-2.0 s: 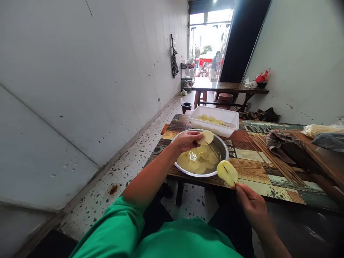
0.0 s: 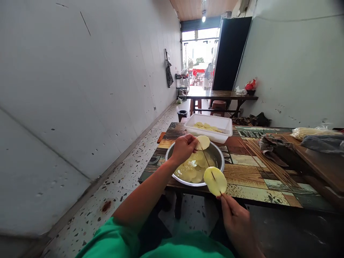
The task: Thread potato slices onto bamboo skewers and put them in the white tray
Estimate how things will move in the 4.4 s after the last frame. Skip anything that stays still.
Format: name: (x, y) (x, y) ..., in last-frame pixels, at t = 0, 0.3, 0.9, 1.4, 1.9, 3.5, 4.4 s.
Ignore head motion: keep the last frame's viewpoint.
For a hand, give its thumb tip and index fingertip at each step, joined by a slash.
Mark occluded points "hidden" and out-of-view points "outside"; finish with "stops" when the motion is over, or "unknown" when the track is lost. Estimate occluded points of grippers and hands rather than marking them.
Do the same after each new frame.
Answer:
bamboo skewer with potato slices: (213, 177) (214, 177) (212, 170) (215, 169) (216, 166) (237, 167) (228, 167)
round potato slice: (202, 143) (202, 141) (202, 140) (205, 144) (211, 149) (232, 153) (223, 154)
left hand: (199, 141)/(197, 143) (200, 139)/(197, 141) (200, 139)/(196, 142) (203, 143)/(199, 145) (209, 148)/(204, 151) unknown
right hand: (220, 198)/(217, 199) (221, 192)/(216, 200) (221, 188)/(216, 195) (223, 187)/(216, 188) (224, 183)/(219, 186) (245, 186)/(241, 190) (239, 187)/(235, 192)

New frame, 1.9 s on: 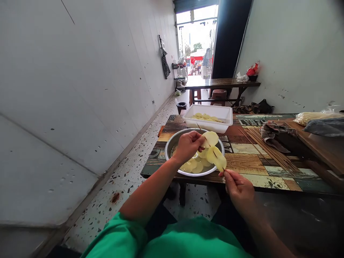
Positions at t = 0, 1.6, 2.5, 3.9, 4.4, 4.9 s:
bamboo skewer with potato slices: (216, 156) (237, 155) (228, 156) (230, 158) (230, 158) (222, 161)
round potato slice: (210, 139) (232, 142) (223, 144) (224, 145) (224, 146) (215, 148)
right hand: (224, 172)/(219, 175) (245, 174)/(241, 178) (239, 175)/(235, 180) (238, 177)/(235, 180) (238, 177)/(235, 181) (231, 181)/(228, 182)

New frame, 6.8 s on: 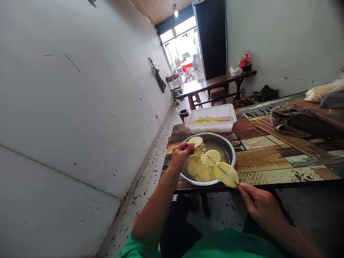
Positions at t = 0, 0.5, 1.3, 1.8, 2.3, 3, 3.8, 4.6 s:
bamboo skewer with potato slices: (221, 170) (222, 168) (222, 168) (224, 165) (226, 164) (228, 160) (227, 163) (236, 176)
round potato slice: (211, 158) (212, 158) (213, 155) (215, 156) (217, 157) (219, 152) (217, 153) (228, 169)
small potato slice: (195, 142) (198, 144) (198, 142) (197, 143) (199, 144) (200, 142) (201, 139) (213, 146)
left hand: (195, 144)/(194, 144) (199, 148)/(198, 149) (201, 144)/(199, 146) (197, 141)/(195, 143) (199, 142)/(198, 143) (200, 141)/(198, 143) (200, 139)/(198, 138) (211, 145)/(208, 147)
right hand: (240, 189)/(233, 188) (240, 186)/(235, 193) (240, 189)/(231, 187) (247, 184)/(241, 183) (247, 180)/(242, 180) (250, 178)/(243, 180) (245, 181)/(242, 188) (221, 157)/(220, 161)

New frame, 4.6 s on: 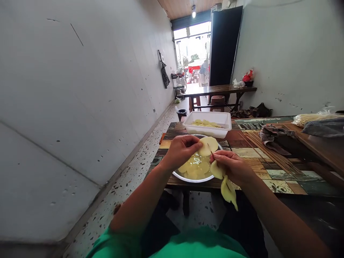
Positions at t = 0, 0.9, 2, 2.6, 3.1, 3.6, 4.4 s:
bamboo skewer with potato slices: (222, 177) (216, 175) (214, 161) (216, 160) (228, 135) (208, 123) (208, 123)
round potato slice: (217, 169) (212, 166) (212, 155) (212, 153) (225, 129) hidden hidden
small potato slice: (208, 146) (205, 145) (196, 143) (201, 144) (215, 126) hidden hidden
left hand: (206, 145)/(203, 146) (201, 142)/(199, 143) (193, 143)/(196, 143) (197, 142)/(197, 144) (192, 156)/(193, 160) (197, 176)/(197, 169) (195, 159)/(193, 158)
right hand: (213, 157)/(211, 161) (217, 158)/(212, 157) (236, 182)/(235, 193) (235, 181)/(234, 192) (243, 150)/(241, 156) (226, 120)/(228, 118) (260, 143)/(260, 143)

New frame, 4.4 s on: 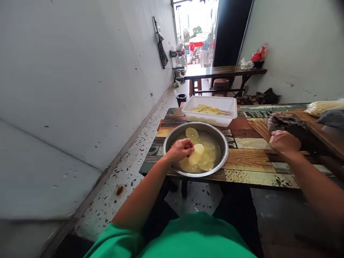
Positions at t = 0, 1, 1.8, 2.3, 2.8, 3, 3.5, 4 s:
large oval potato slice: (192, 133) (196, 134) (198, 132) (201, 134) (204, 136) (199, 137) (196, 136) (201, 135)
thin bamboo skewer: hidden (221, 154) (212, 157) (211, 158) (213, 158) (211, 157) (210, 158) (212, 154)
left hand: (195, 151)/(193, 149) (197, 136)/(193, 133) (198, 138)/(189, 137) (199, 141)/(191, 141) (203, 144)/(196, 142) (204, 141)/(199, 139) (197, 134)/(195, 137) (203, 135)/(200, 137)
right hand: (268, 134)/(268, 134) (231, 177)/(225, 174) (220, 176)/(215, 174) (222, 174)/(216, 177) (220, 175)/(215, 172) (221, 176)/(215, 171) (220, 176)/(215, 171) (223, 170)/(217, 164)

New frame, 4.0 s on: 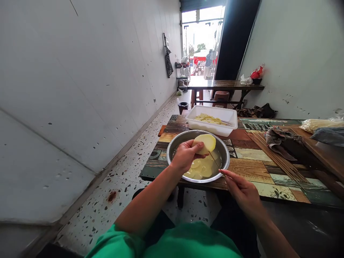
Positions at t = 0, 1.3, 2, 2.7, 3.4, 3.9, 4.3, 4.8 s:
large oval potato slice: (205, 143) (207, 145) (207, 147) (209, 147) (209, 149) (211, 152) (212, 152) (214, 152)
thin bamboo skewer: (214, 161) (217, 166) (216, 167) (218, 163) (217, 165) (220, 165) (219, 168) (221, 166)
left hand: (207, 142)/(204, 144) (207, 145)/(204, 146) (208, 145)/(206, 149) (208, 147)/(207, 153) (210, 148)/(209, 150) (212, 151)/(211, 151) (213, 151)/(211, 152) (212, 150)/(209, 155)
right hand: (225, 178)/(219, 172) (227, 181)/(221, 178) (225, 181)/(219, 180) (227, 178)/(222, 171) (223, 177)/(217, 180) (227, 177)/(220, 172) (226, 178)/(218, 179) (227, 181)/(224, 180)

